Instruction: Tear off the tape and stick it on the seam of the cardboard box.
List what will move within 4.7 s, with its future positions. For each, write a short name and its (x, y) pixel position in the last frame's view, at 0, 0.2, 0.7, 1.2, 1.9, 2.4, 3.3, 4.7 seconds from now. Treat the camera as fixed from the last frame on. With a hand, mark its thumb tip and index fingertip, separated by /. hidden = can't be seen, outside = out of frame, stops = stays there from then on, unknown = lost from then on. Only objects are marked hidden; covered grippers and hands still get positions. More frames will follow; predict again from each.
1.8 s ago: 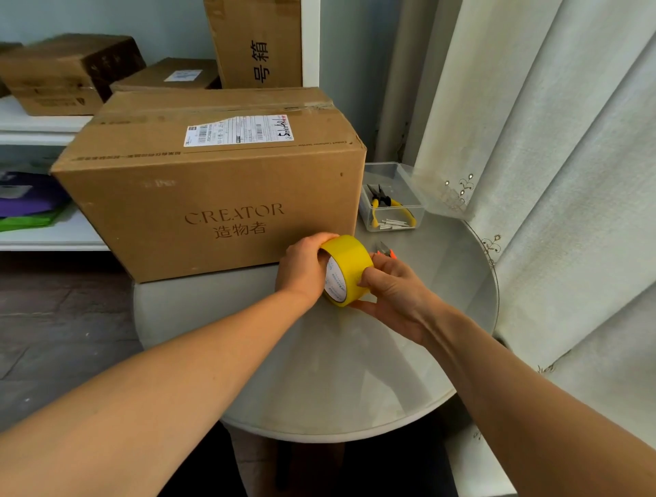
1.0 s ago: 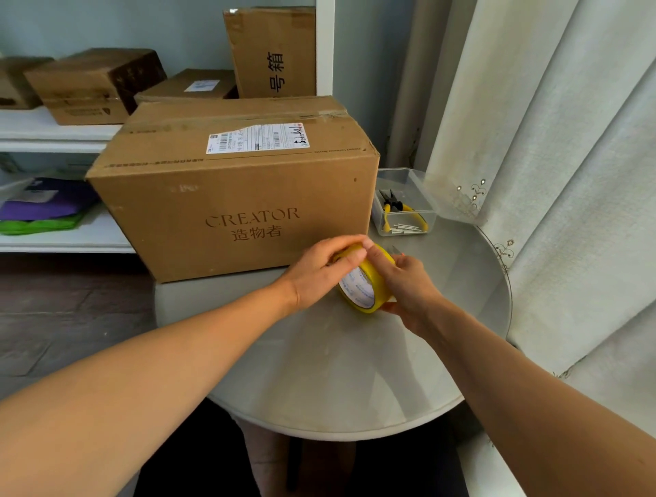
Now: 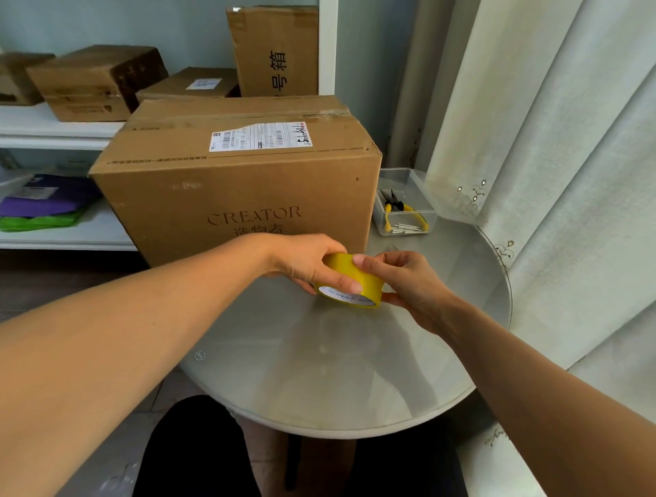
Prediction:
left hand: (360, 284)/(354, 276) (352, 282)/(351, 277) (353, 275)/(354, 277) (347, 271)/(350, 279) (356, 275)/(344, 277) (349, 270)/(348, 275) (361, 270)/(363, 281) (365, 273)/(374, 269)
right hand: (352, 257)/(359, 273) (355, 251)/(353, 267) (359, 246)/(353, 259) (358, 245)/(354, 257) (358, 245)/(354, 258) (358, 243)/(354, 257) (361, 244)/(355, 255) (365, 236)/(361, 240)

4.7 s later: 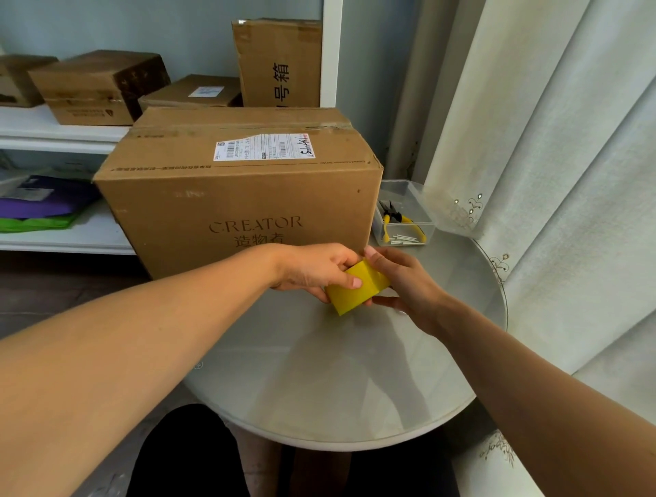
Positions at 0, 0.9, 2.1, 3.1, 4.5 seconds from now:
yellow tape roll: (358, 287) (362, 284) (373, 284) (381, 264) (380, 233)
left hand: (365, 284)/(373, 280) (349, 288)/(370, 278) (360, 289)/(383, 274) (378, 268)/(377, 252) (375, 265)/(365, 269)
right hand: (364, 247)/(360, 251) (370, 246)/(370, 262) (377, 240)/(375, 254) (389, 257)/(386, 259) (380, 223)/(365, 213)

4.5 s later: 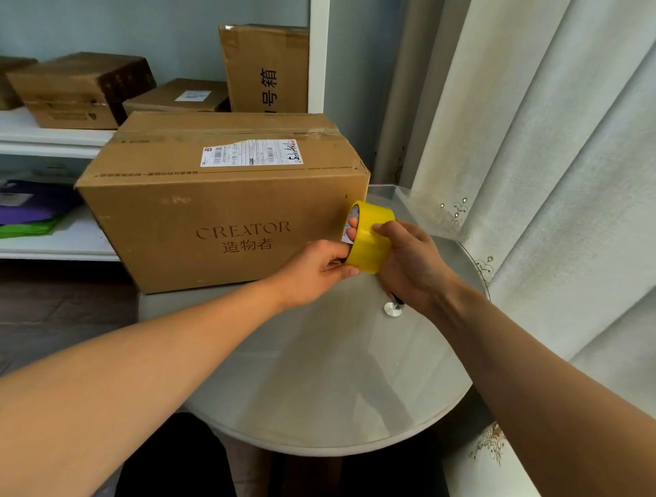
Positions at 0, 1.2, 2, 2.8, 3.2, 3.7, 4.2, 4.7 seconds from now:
yellow tape roll: (368, 238) (361, 289) (349, 297) (344, 298) (343, 286) (334, 282) (333, 275) (341, 277)
left hand: (364, 269)/(354, 273) (359, 281)/(370, 279) (365, 262)/(357, 273) (351, 243)/(352, 265) (340, 245)/(351, 268) (336, 238)/(344, 250) (331, 233)/(340, 245) (338, 236)/(347, 247)
right hand: (368, 228)/(353, 218) (367, 243)/(363, 257) (356, 253)/(359, 283) (345, 257)/(346, 266) (353, 259)/(338, 263) (346, 269)/(338, 267) (356, 275)/(337, 266) (350, 260)/(334, 267)

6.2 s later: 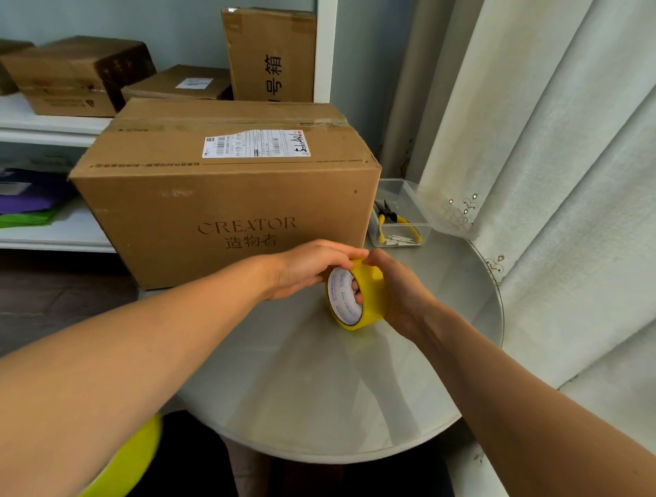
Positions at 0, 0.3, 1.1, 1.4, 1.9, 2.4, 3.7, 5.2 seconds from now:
yellow tape roll: (356, 294) (355, 292) (358, 284) (362, 270) (385, 245) (394, 187) (398, 213) (398, 213)
yellow tape roll: (118, 456) (118, 456) (270, 305) (318, 298) (339, 286) (360, 286) (358, 291) (358, 305)
left hand: (351, 266)/(368, 253) (349, 260)/(368, 250) (280, 277)/(315, 276) (310, 264)/(311, 262) (310, 261)/(313, 270) (334, 261)/(335, 264) (363, 304)/(372, 286) (362, 266)/(365, 253)
right hand: (360, 262)/(347, 270) (363, 264)/(350, 273) (361, 246)/(361, 258) (362, 231)/(357, 242) (384, 233)/(378, 233) (389, 202)/(374, 191) (377, 298)/(382, 296) (359, 266)/(357, 267)

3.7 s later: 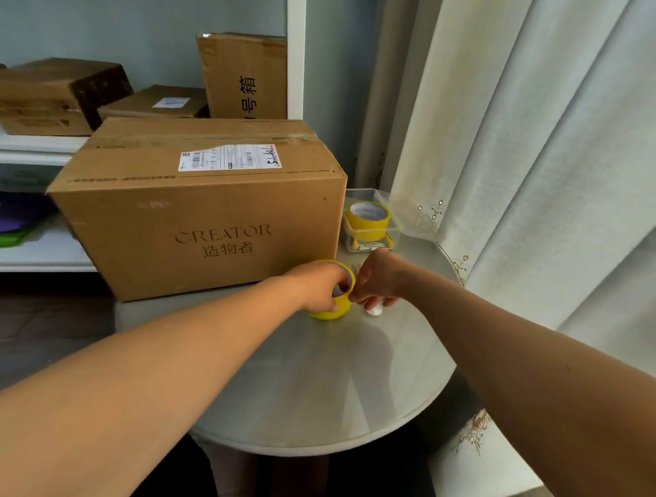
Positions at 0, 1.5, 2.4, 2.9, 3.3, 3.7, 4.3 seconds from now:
yellow tape roll: (330, 291) (327, 302) (317, 284) (320, 279) (321, 285) (325, 281) (364, 275)
orange and black thread snips: (378, 286) (378, 286) (378, 286) (373, 293) (371, 284) (362, 282) (368, 252)
left hand: (338, 305)/(346, 288) (334, 268)/(336, 255) (328, 241)/(330, 241) (335, 242)/(334, 241) (336, 248)/(336, 246) (332, 242)/(330, 243) (323, 248)/(326, 248)
right hand: (351, 298)/(356, 297) (332, 268)/(330, 269) (335, 245)/(340, 259) (358, 277)/(370, 269) (367, 265)/(364, 278) (326, 288)/(349, 289) (351, 266)/(372, 253)

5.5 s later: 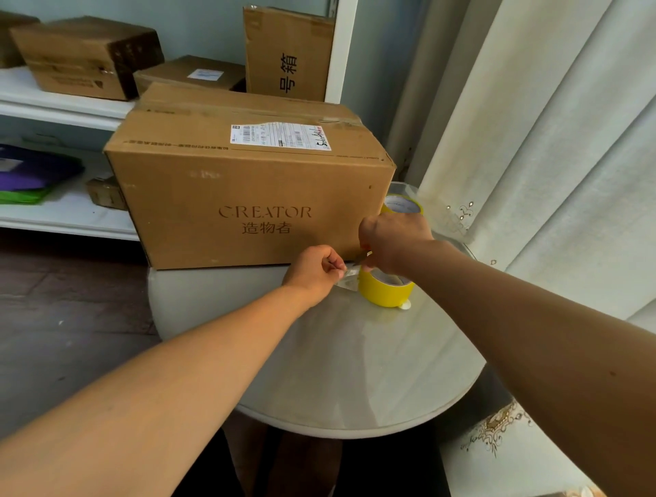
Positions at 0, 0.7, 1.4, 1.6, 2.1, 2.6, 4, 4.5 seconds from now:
yellow tape roll: (386, 284) (386, 284) (386, 284) (386, 284) (386, 284) (386, 284) (399, 287) (403, 281)
orange and black thread snips: (367, 259) (355, 267) (354, 274) (351, 272) (359, 258) (349, 297) (351, 330) (351, 330)
small piece of clear tape: (347, 277) (345, 280) (344, 279) (340, 277) (337, 281) (333, 279) (330, 274) (335, 274)
left hand: (340, 272)/(345, 271) (344, 273)/(346, 271) (335, 278)/(341, 272) (334, 278)/(339, 272) (331, 279)/(338, 270) (329, 279)/(334, 268) (326, 275)/(331, 264) (331, 276)/(338, 265)
right hand: (360, 260)/(361, 231) (350, 272)/(352, 236) (351, 280)/(350, 243) (347, 279)/(346, 243) (357, 261)/(359, 229) (345, 306)/(350, 264) (370, 280)/(366, 275) (367, 279)/(363, 274)

